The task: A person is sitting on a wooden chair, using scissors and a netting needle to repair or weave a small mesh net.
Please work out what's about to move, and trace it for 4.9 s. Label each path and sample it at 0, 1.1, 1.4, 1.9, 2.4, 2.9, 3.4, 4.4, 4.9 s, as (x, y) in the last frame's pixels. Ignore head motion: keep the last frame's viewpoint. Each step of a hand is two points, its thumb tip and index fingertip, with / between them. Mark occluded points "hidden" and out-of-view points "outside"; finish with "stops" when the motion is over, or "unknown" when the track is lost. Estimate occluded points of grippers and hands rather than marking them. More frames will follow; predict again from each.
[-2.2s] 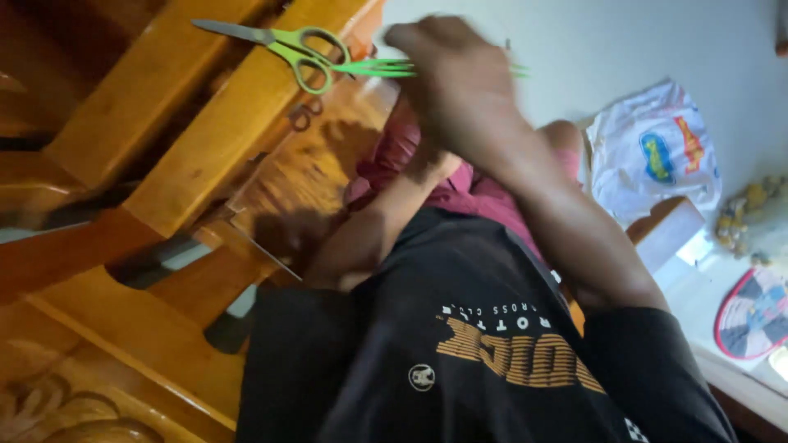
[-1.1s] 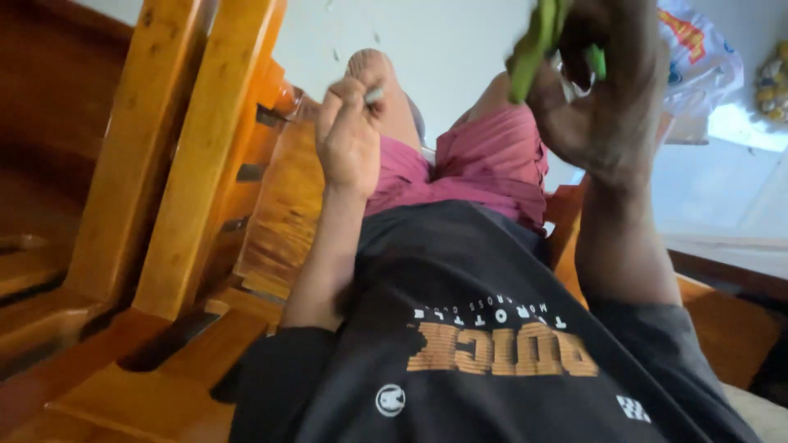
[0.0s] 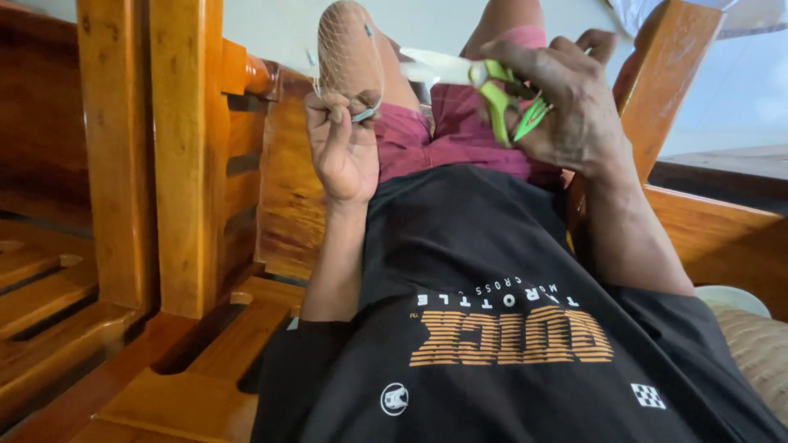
green-handled scissors: (483, 76) (456, 147) (453, 147) (450, 148) (471, 78) (465, 45) (475, 47) (459, 78) (463, 78)
green netting needle: (534, 116) (521, 139) (516, 141) (512, 145) (503, 99) (484, 78) (491, 78) (496, 102) (502, 101)
mesh net with small weights: (348, 74) (333, 85) (344, 84) (340, 86) (349, 86) (369, 78) (370, 75) (335, 63) (344, 69)
left hand: (341, 111)/(338, 108) (323, 126)/(307, 111) (340, 129)/(324, 115) (342, 132)/(339, 124) (347, 132)/(342, 119) (380, 122)/(359, 115) (391, 117)/(365, 110) (357, 105)/(322, 100) (365, 111)/(332, 104)
right hand: (494, 100)/(487, 60) (488, 188)/(450, 148) (484, 188)/(446, 146) (481, 189)/(445, 152) (447, 126)/(465, 98) (419, 90)/(436, 56) (416, 90)/(449, 58) (509, 106)/(464, 40) (514, 105)/(465, 45)

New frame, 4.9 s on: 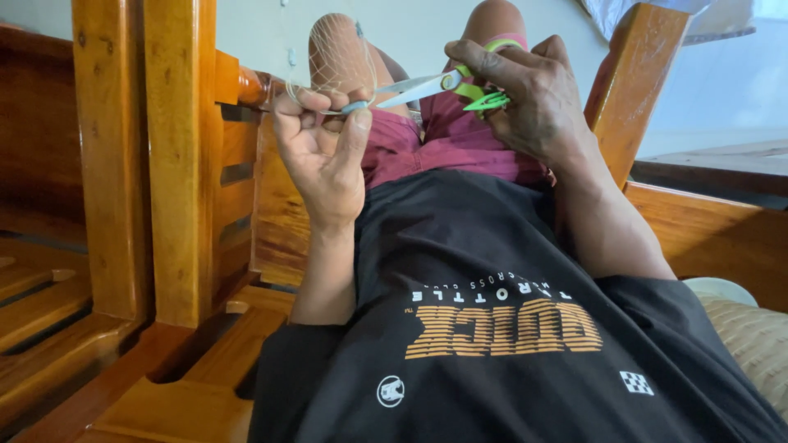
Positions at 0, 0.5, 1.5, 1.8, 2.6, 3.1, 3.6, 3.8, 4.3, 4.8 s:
green-handled scissors: (453, 79) (451, 79) (454, 65) (463, 63) (463, 47) (466, 55) (467, 61) (481, 31) (297, 73) (160, 140)
green netting needle: (491, 101) (489, 100) (494, 90) (507, 86) (516, 75) (517, 80) (516, 86) (531, 59) (359, 75) (188, 119)
mesh net with small weights: (339, 71) (344, 73) (328, 76) (328, 90) (329, 96) (333, 98) (330, 99) (325, 90) (298, 43) outside
left hand: (360, 112)/(328, 105) (370, 113)/(338, 104) (353, 125)/(316, 108) (360, 137)/(323, 114) (360, 147)/(330, 116) (363, 148)/(334, 116) (367, 147)/(335, 117) (360, 134)/(322, 113) (337, 74)/(323, 72) (337, 21)/(323, 1)
right hand: (503, 105)/(454, 48) (502, 102)/(452, 48) (509, 91)/(455, 29) (470, 36)/(455, 19) (484, 1)/(455, 3) (482, 9)/(459, 10) (478, 20)/(462, 15) (527, 36)/outside (365, 90)/(324, 34) (191, 136)/(152, 121)

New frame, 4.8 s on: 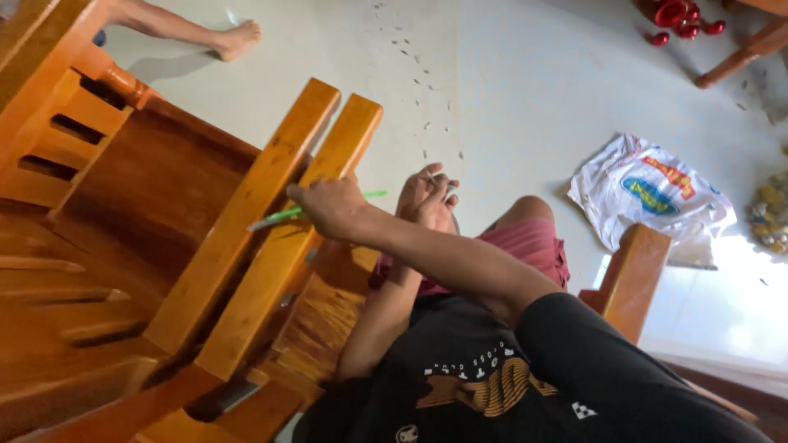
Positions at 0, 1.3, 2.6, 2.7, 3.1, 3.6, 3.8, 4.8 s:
green netting needle: (318, 206) (651, 162) (553, 209) (545, 210) (539, 213) (515, 245) (520, 262) (513, 288)
mesh net with small weights: (441, 160) (428, 170) (464, 196) (469, 195) (485, 185) (490, 180) (481, 176) (438, 185)
left hand: (444, 179)/(437, 167) (431, 190)/(427, 179) (460, 228)/(457, 206) (463, 227)/(462, 204) (486, 213)/(478, 199) (497, 214)/(485, 184) (491, 200)/(473, 176) (442, 206)/(435, 202)
right hand: (314, 217)/(294, 200) (675, 166)/(607, 163) (516, 217)/(514, 207) (517, 219)/(514, 207) (519, 230)/(524, 204) (516, 261)/(499, 260) (522, 287)/(504, 277) (505, 295)/(498, 285)

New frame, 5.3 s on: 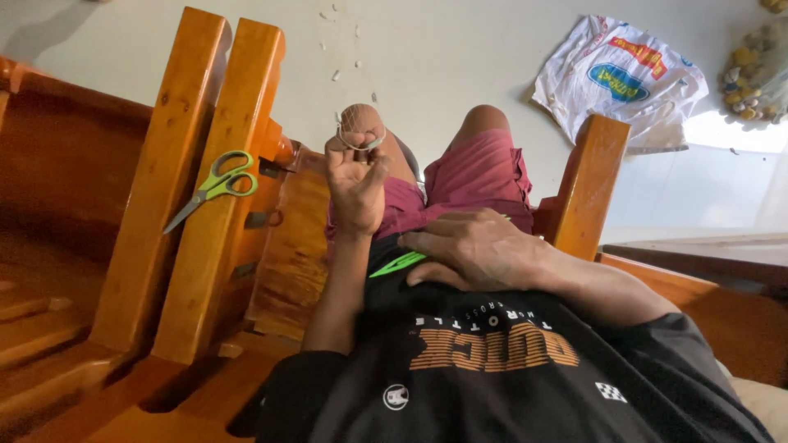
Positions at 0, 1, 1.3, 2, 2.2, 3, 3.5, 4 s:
green netting needle: (419, 255) (409, 112) (411, 111) (420, 139) (431, 135) (455, 165) (453, 188) (462, 283)
mesh net with small weights: (359, 126) (357, 133) (361, 135) (377, 137) (385, 135) (386, 130) (392, 136) (390, 130)
left hand: (390, 156)/(357, 139) (349, 153)/(355, 154) (353, 154)/(361, 156) (368, 155)/(374, 160) (379, 155)/(385, 161) (393, 168)/(385, 151) (399, 173)/(388, 164) (402, 167)/(388, 163)
right hand: (410, 279)/(401, 241) (407, 98)/(414, 105) (410, 105)/(415, 106) (420, 136)/(420, 128) (430, 135)/(429, 125) (435, 181)/(414, 192) (455, 227)/(428, 208) (466, 289)/(454, 289)

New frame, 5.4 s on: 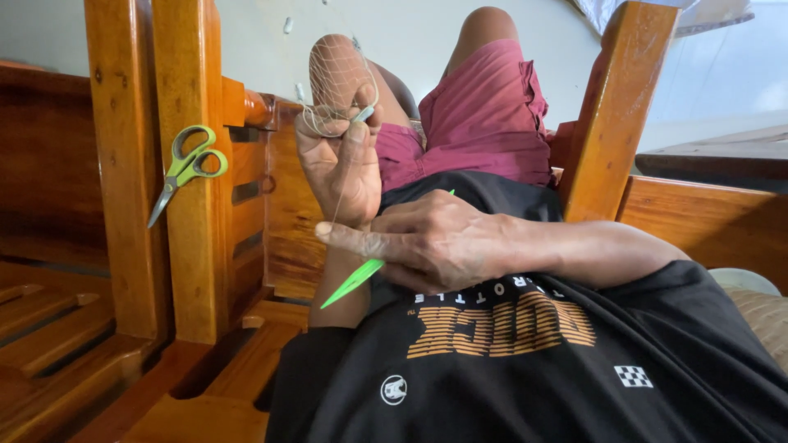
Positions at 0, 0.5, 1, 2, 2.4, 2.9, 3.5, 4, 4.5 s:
green netting needle: (382, 256) (385, 256) (400, 242) (417, 60) (409, 64) (381, 82) (540, 101) (456, 154) (451, 160)
mesh net with small weights: (337, 84) (342, 85) (347, 87) (320, 90) (322, 89) (321, 85) (311, 83) (325, 95) (341, 95)
left hand: (361, 126)/(342, 127) (366, 127)/(347, 130) (373, 128)/(355, 127) (349, 122)/(329, 112) (351, 125)/(334, 110) (360, 123)/(341, 110) (344, 107)/(326, 102) (357, 120)/(339, 109) (368, 127)/(354, 112)
right hand: (373, 271)/(342, 252) (372, 273)/(356, 258) (384, 237)/(366, 221) (396, 73)/(384, 60) (389, 78)/(380, 66) (375, 132)/(355, 79) (508, 140)/(462, 112) (451, 161)/(441, 147) (440, 160)/(418, 143)

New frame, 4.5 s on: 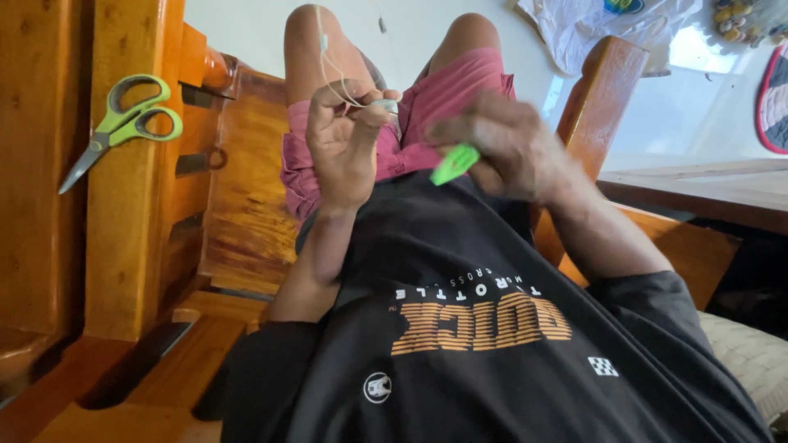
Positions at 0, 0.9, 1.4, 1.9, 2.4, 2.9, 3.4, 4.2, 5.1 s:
green netting needle: (465, 158) (428, 94) (411, 82) (390, 72) (378, 70) outside outside (731, 126) (394, 196)
mesh net with small weights: (355, 71) (356, 82) (357, 41) (358, 23) outside outside outside (361, 16) (359, 33)
left hand: (379, 111)/(364, 92) (375, 119)/(371, 101) (373, 85)/(365, 41) (377, 68)/(375, 29) (351, 19)/(381, 2) (426, 26)/(434, 25) (431, 51)/(434, 45) (380, 34)/(352, 22) (388, 56)/(383, 46)
right hand: (453, 156)/(433, 136) (431, 77)/(436, 67) (418, 82)/(413, 84) (402, 87)/(392, 66) (414, 121)/(400, 127) (427, 70)/(421, 68) outside outside (395, 200)/(376, 185)

